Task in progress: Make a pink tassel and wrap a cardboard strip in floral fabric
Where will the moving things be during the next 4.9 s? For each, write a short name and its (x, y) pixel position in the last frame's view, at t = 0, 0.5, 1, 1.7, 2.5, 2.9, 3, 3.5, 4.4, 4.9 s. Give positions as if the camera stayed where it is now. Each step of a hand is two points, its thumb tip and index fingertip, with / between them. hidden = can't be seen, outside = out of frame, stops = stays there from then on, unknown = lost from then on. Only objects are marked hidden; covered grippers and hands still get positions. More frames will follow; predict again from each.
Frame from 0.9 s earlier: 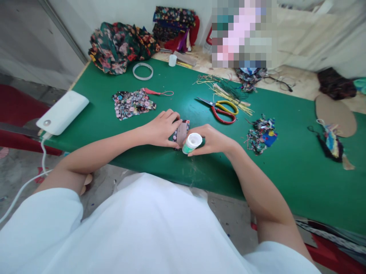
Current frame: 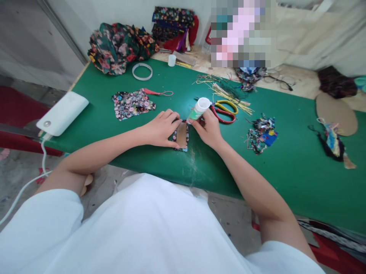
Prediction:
green and white glue stick: (198, 110) (193, 109) (198, 109) (190, 112) (196, 113) (197, 110) (194, 110) (197, 111) (231, 97) (243, 94)
left hand: (180, 148)/(181, 122) (179, 148)/(181, 122) (179, 148)/(182, 123) (179, 148)/(181, 124) (180, 147)/(182, 123) (180, 147)/(181, 123) (180, 147)/(181, 123) (179, 148)/(181, 123) (178, 139)/(185, 122) (179, 128)/(180, 118)
right hand: (188, 119)/(191, 116) (186, 119)/(187, 111) (195, 114)/(193, 113) (185, 123)/(185, 116) (190, 121)/(192, 119) (186, 119)/(189, 114) (185, 120)/(188, 116) (192, 119)/(190, 117) (226, 98)/(226, 95) (233, 98)/(260, 95)

